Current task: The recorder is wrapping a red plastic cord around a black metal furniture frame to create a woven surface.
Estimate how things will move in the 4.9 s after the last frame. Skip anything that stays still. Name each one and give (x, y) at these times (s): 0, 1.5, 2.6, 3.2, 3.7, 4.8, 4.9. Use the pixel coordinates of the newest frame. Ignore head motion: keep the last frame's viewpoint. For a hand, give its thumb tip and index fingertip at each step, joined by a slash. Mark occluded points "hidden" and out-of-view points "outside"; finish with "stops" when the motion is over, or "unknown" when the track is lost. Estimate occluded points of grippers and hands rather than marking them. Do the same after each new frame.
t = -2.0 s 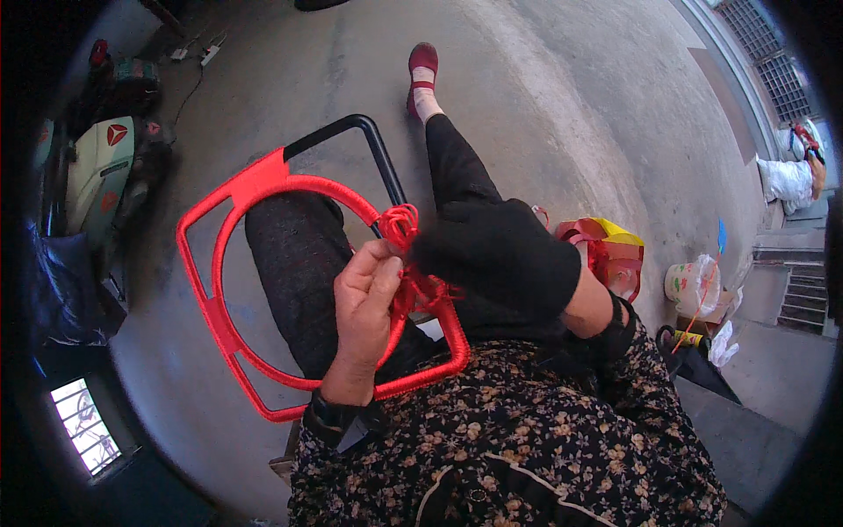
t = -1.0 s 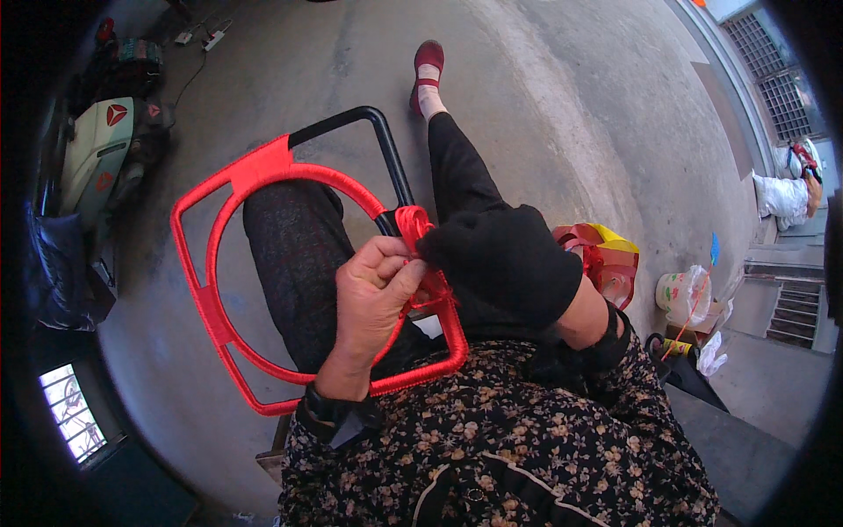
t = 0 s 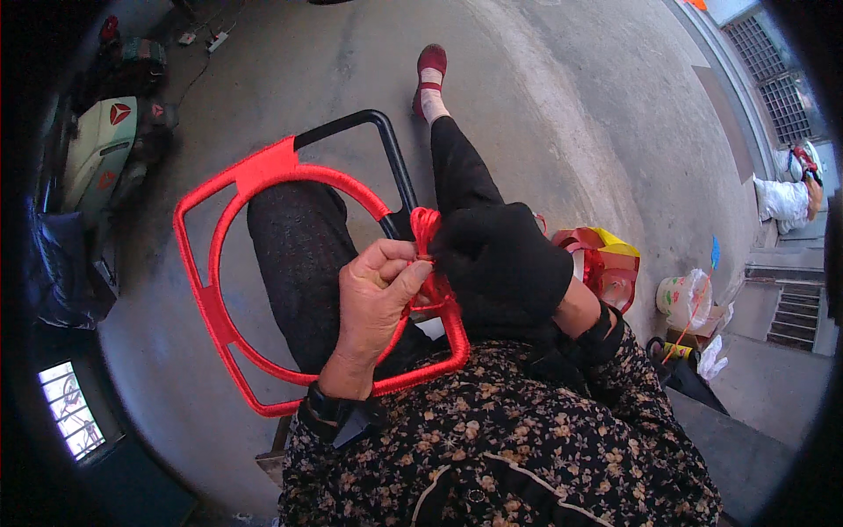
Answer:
right hand: (448, 261)/(449, 247) (443, 262)/(442, 247) (448, 268)/(438, 249) (457, 275)/(445, 259) (453, 259)/(452, 250) (446, 274)/(444, 264) (454, 266)/(452, 255)

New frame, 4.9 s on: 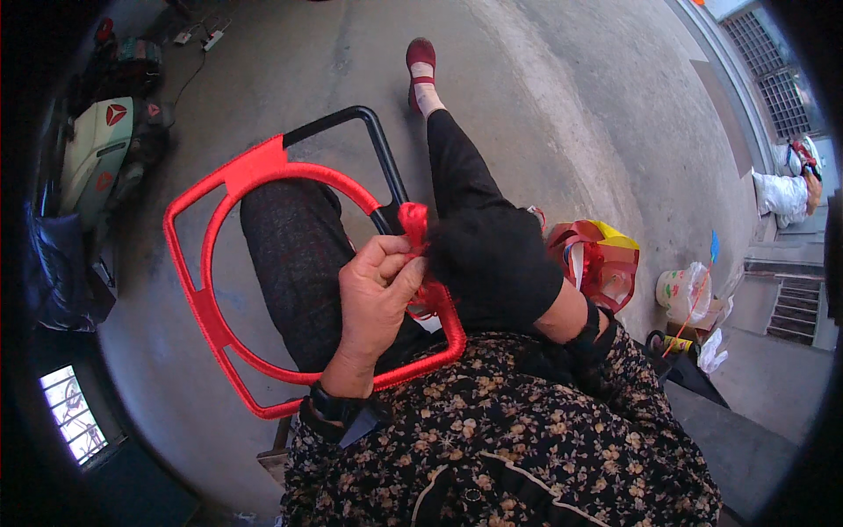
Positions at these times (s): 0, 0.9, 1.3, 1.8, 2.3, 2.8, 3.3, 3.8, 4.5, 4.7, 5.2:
black metal frame partly wrapped in red cord: (308, 265) (314, 267) (320, 267) (314, 269) (315, 267) (315, 267) (320, 269) (325, 270) (315, 278) (317, 282) (312, 274)
bundle of red plastic cord: (416, 245) (603, 202) (527, 220) (399, 254) (603, 203) (486, 243) (490, 224) (618, 204) (377, 251) (353, 247) (357, 249)
left hand: (419, 260)/(415, 251) (381, 247)/(396, 255) (393, 258)/(400, 250) (379, 268)/(360, 252) (383, 245)/(392, 248) (378, 242)/(387, 243) (394, 255)/(398, 260) (409, 262)/(412, 269) (370, 254)/(376, 238) (369, 258)/(372, 242) (378, 248)/(379, 232)
right hand: (454, 259)/(452, 249) (618, 191)/(596, 174) (427, 271)/(416, 236) (418, 256)/(397, 215) (599, 189)/(593, 171) (473, 242)/(460, 232) (491, 201)/(488, 215) (626, 166)/(623, 161) (440, 259)/(409, 224) (434, 235)/(420, 196) (424, 249)/(416, 229)

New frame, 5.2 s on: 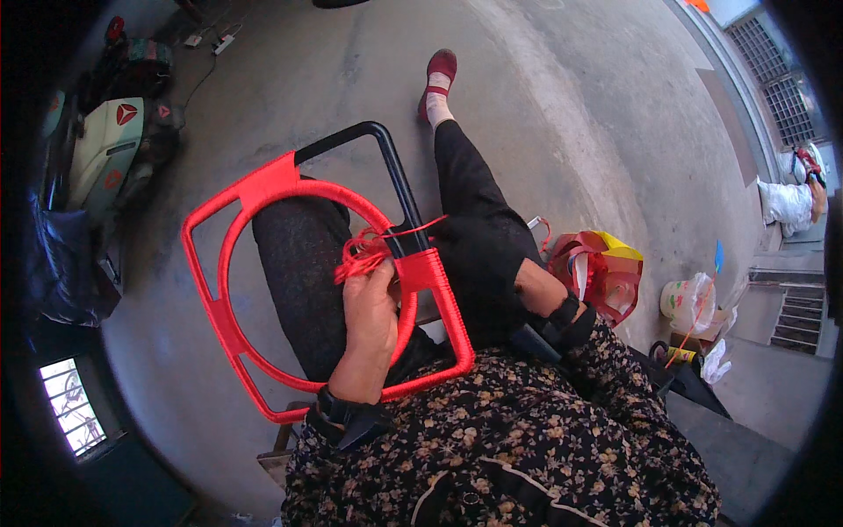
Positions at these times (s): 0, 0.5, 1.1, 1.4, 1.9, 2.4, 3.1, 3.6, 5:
bundle of red plastic cord: (365, 254) (611, 219) (455, 265) (566, 222) (567, 225) (360, 251) (619, 192) (465, 252) (367, 243)
left hand: (386, 254)/(387, 238) (400, 256)/(402, 238) (401, 260)/(400, 258) (393, 255)/(401, 260) (390, 257)/(398, 253) (369, 262)/(365, 250) (390, 252)/(395, 253) (384, 250)/(392, 248) (402, 271)/(411, 264)
right hand: (431, 256)/(423, 237) (587, 205)/(580, 187) (444, 274)/(438, 235) (564, 196)/(550, 189) (585, 246)/(573, 224) (434, 239)/(428, 196) (603, 189)/(598, 173) (465, 263)/(458, 253) (449, 260)/(442, 252)

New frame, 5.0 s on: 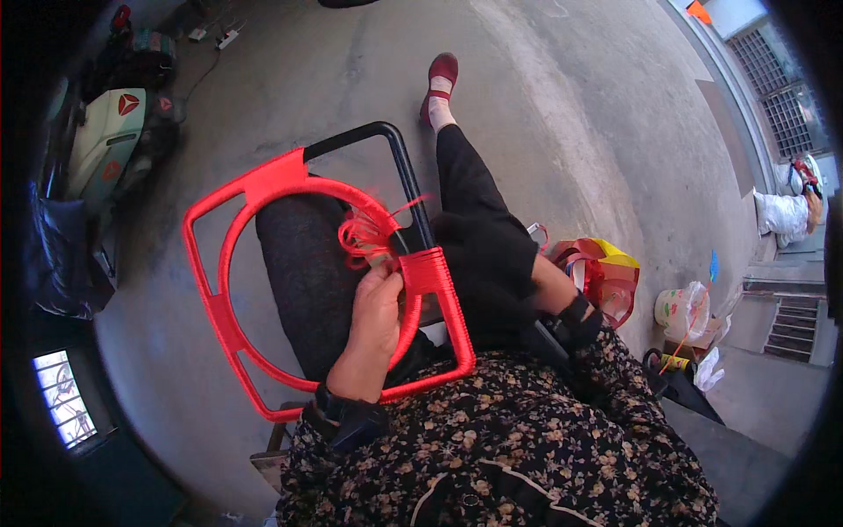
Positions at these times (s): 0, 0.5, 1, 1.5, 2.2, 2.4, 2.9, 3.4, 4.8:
bundle of red plastic cord: (370, 236) (490, 217) (457, 230) (408, 241) (508, 234) (601, 201) (467, 235) (529, 220) (391, 268)
left hand: (403, 265)/(412, 258) (387, 245)/(396, 232) (415, 247)/(408, 217) (386, 256)/(386, 243) (389, 255)/(376, 241) (397, 246)/(393, 234) (401, 247)/(401, 244) (387, 244)/(395, 251) (386, 265)/(375, 246)
right hand: (450, 254)/(444, 247) (523, 192)/(506, 180) (508, 177)/(490, 175) (462, 244)/(445, 210) (515, 240)/(508, 193) (591, 203)/(587, 176) (451, 249)/(453, 247) (527, 203)/(510, 208) (409, 253)/(390, 232)

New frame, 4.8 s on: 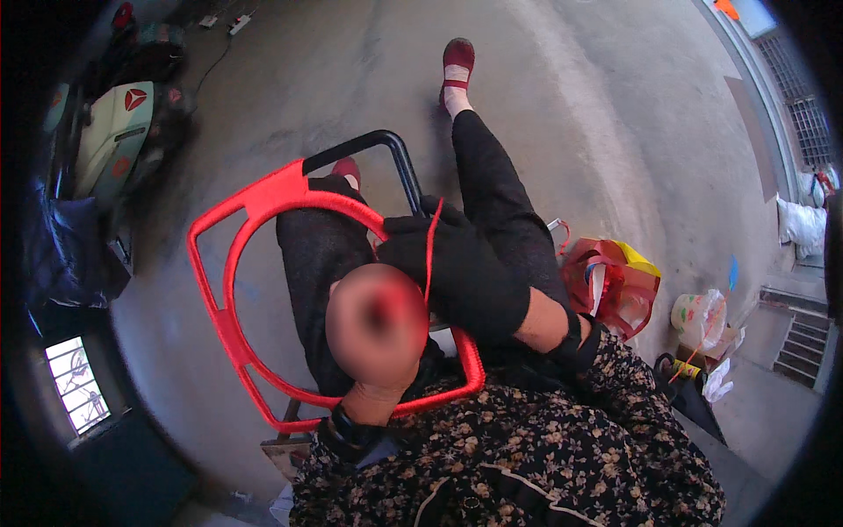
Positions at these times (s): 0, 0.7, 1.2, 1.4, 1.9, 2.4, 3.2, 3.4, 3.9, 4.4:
bundle of red plastic cord: (398, 296) (628, 201) (507, 238) (542, 230) (531, 195) (370, 252) (638, 216) (651, 217) (507, 250) (520, 234)
left hand: (393, 292)/(381, 274) (386, 272)/(392, 271) (380, 272)/(391, 274) (391, 268)/(402, 272) (386, 266)/(394, 258) (389, 267)/(391, 258) (394, 263)/(396, 241) (392, 267)/(395, 251) (396, 265)/(398, 249) (404, 265)/(407, 262)
right hand: (418, 277)/(398, 256) (574, 231)/(569, 210) (478, 271)/(467, 258) (528, 246)/(519, 231) (523, 197)/(537, 182) (450, 229)/(443, 209) (654, 191)/(630, 167) (656, 181)/(639, 165) (484, 259)/(479, 260) (492, 261)/(485, 243)

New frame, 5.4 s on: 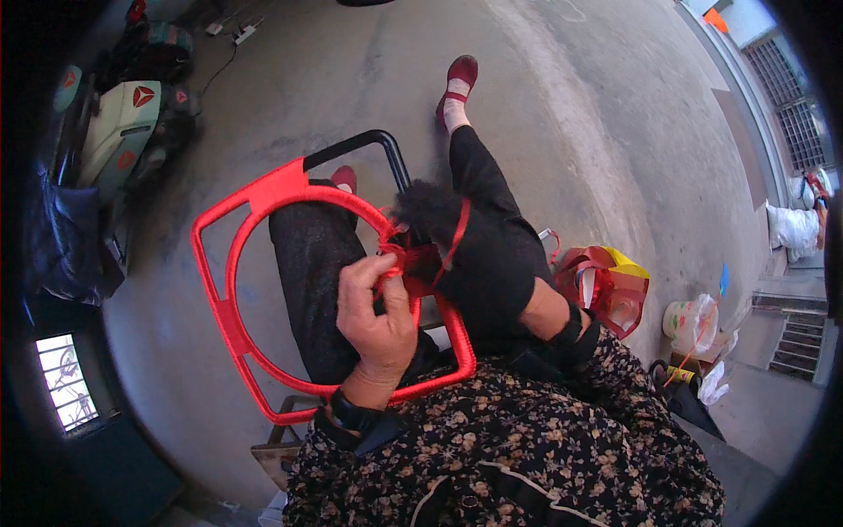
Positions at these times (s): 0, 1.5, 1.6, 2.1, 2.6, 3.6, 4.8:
bundle of red plastic cord: (399, 260) (481, 224) (468, 225) (470, 257) (506, 250) (369, 244) (469, 249)
left hand: (387, 274)/(385, 257) (435, 274)/(442, 265) (436, 272)/(444, 265) (409, 269)/(416, 277) (402, 258)/(415, 269) (387, 262)/(388, 246) (402, 270)/(404, 260)
right hand: (425, 256)/(410, 213) (470, 220)/(468, 229) (449, 234)/(448, 242) (449, 265)/(460, 268) (512, 222)/(498, 225) (461, 231)/(453, 211) (459, 257)/(454, 241)

